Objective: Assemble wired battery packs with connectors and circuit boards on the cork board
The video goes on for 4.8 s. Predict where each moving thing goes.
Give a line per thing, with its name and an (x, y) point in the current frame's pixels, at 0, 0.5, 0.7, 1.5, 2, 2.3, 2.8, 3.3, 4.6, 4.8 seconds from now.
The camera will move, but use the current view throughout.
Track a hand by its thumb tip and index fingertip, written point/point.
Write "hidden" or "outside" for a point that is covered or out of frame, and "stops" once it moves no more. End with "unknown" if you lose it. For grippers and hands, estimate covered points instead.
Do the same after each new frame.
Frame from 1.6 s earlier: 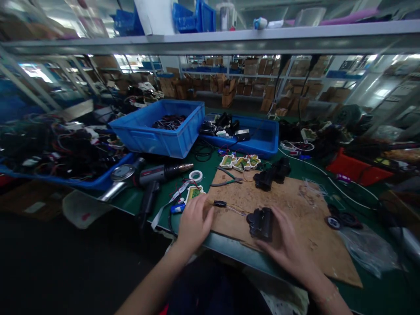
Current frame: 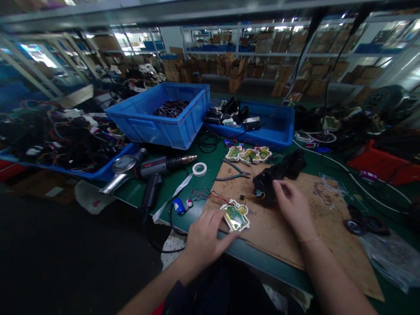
black plastic housing with wires: (266, 186) (300, 178) (288, 179) (255, 193) (255, 193) (257, 194) (259, 193) (260, 191) hidden hidden
green circuit board in white frame: (235, 216) (235, 218) (232, 229) (240, 220) (239, 219) (238, 219) (231, 221) (232, 221) (250, 234) (250, 234)
blue battery pack: (178, 207) (178, 207) (178, 207) (178, 207) (178, 207) (178, 207) (178, 207) hidden (195, 201) (190, 204)
left hand: (236, 233)/(228, 214) (238, 232)/(234, 205) (226, 243)/(242, 216) (222, 221)/(238, 210) (245, 240)/(235, 206) (243, 234)/(233, 206) (224, 222)/(233, 205) (230, 228)/(241, 210) (199, 205)/(202, 197) (191, 201)/(195, 191)
right hand: (275, 182)/(273, 185) (318, 178)/(307, 187) (302, 178)/(292, 177) (265, 191)/(263, 177) (263, 193)/(262, 180) (265, 191)/(265, 185) (268, 190)/(268, 186) (271, 187)/(271, 184) (217, 193)/(215, 186) (210, 183)/(206, 179)

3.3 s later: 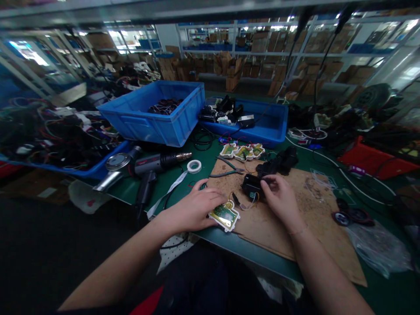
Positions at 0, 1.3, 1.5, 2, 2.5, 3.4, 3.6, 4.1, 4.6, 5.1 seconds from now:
black plastic housing with wires: (253, 186) hidden hidden (246, 179) stops
green circuit board in white frame: (225, 215) (245, 227) stops
blue battery pack: hidden (189, 196) (183, 199) (189, 200) (192, 203) (180, 197) stops
white and pink wire connector: hidden (190, 198) (179, 194) (193, 192) (197, 195) (188, 192) (180, 196) (174, 203) (170, 206) (173, 200)
left hand: (222, 221)/(233, 204) (193, 200)/(196, 193) (185, 195)/(189, 186) (195, 198)/(193, 188) (197, 200)/(200, 197) (193, 196)/(199, 192) (188, 196)/(193, 195) (185, 202)/(192, 195) (186, 205)/(192, 198) (182, 202)/(190, 193)
right hand: (262, 182)/(263, 179) (209, 187)/(207, 180) (201, 176)/(198, 173) (201, 190)/(194, 182) (201, 180)/(199, 186) (197, 182)/(200, 182) (196, 193)/(194, 192) (195, 206)/(175, 198) (191, 209)/(171, 204) (194, 202)/(178, 199)

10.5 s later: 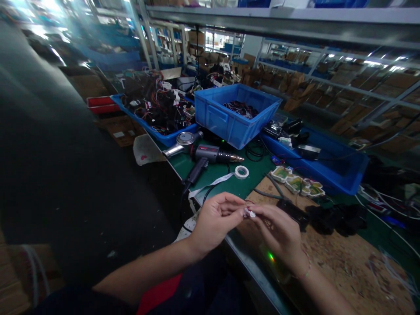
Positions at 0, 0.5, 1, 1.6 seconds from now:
left hand: (250, 212)/(246, 206) (253, 213)/(239, 199) stops

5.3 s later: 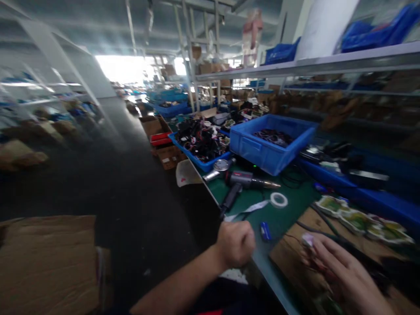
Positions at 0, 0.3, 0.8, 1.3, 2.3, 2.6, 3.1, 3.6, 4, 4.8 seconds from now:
blue battery pack: (265, 231) (265, 231) (265, 231) (268, 235) (286, 264) (284, 281) (373, 238) (318, 274) (316, 279) (357, 289)
white tape roll: (279, 200) (279, 200) (279, 200) (279, 200) (279, 200) (281, 202) (272, 232) (291, 258) (295, 261) (297, 260)
white and pink wire connector: (308, 240) (307, 238) (306, 236) (306, 231) stops
left hand: (253, 234)/(250, 244) (227, 216)/(219, 226) (191, 237)/(194, 235) (261, 239)/(271, 228) (283, 212)/(286, 221) (285, 201)/(275, 199) (269, 228)/(270, 222) (298, 270)/(301, 250) (288, 268)/(303, 258) (280, 259)/(293, 248)
right hand: (310, 243)/(302, 242) (315, 236)/(307, 237) (316, 235)/(308, 229) (368, 237)/(360, 222) (297, 292)/(295, 252) (295, 308)/(292, 269) (374, 258)/(390, 230) (309, 286)/(327, 265) (308, 293)/(324, 269) (356, 301)/(364, 279)

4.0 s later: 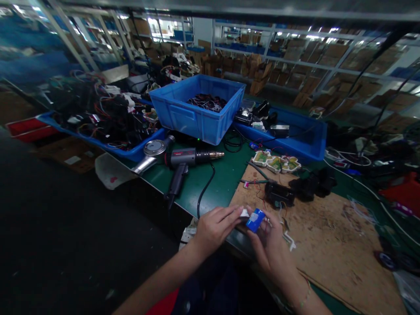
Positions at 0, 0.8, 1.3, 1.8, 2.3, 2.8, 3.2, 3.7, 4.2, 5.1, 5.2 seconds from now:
blue battery pack: (255, 220) (278, 214) (268, 225) (261, 231) (258, 236) (260, 235) (279, 215) (258, 231) (254, 226) (268, 246) (277, 257)
white tape roll: (241, 214) (241, 215) (241, 224) (239, 230) (238, 235) (223, 234) (217, 191) (220, 194) stops
left hand: (236, 223)/(245, 210) (229, 221)/(236, 208) (231, 230)/(242, 220) (232, 234)/(246, 226) (228, 243)/(247, 232) (206, 231)/(231, 223) (215, 188)/(217, 180) (269, 234)/(268, 209) (261, 231)/(274, 226) (274, 264)/(285, 257) (284, 279)/(294, 272)
right hand: (251, 235)/(259, 211) (278, 225)/(281, 206) (268, 241)/(273, 211) (264, 249)/(266, 215) (257, 256)/(260, 219) (266, 246)/(251, 227) (288, 222)/(275, 200) (265, 249)/(263, 218) (284, 236)/(265, 258) (281, 255)/(283, 252) (285, 264)/(287, 247)

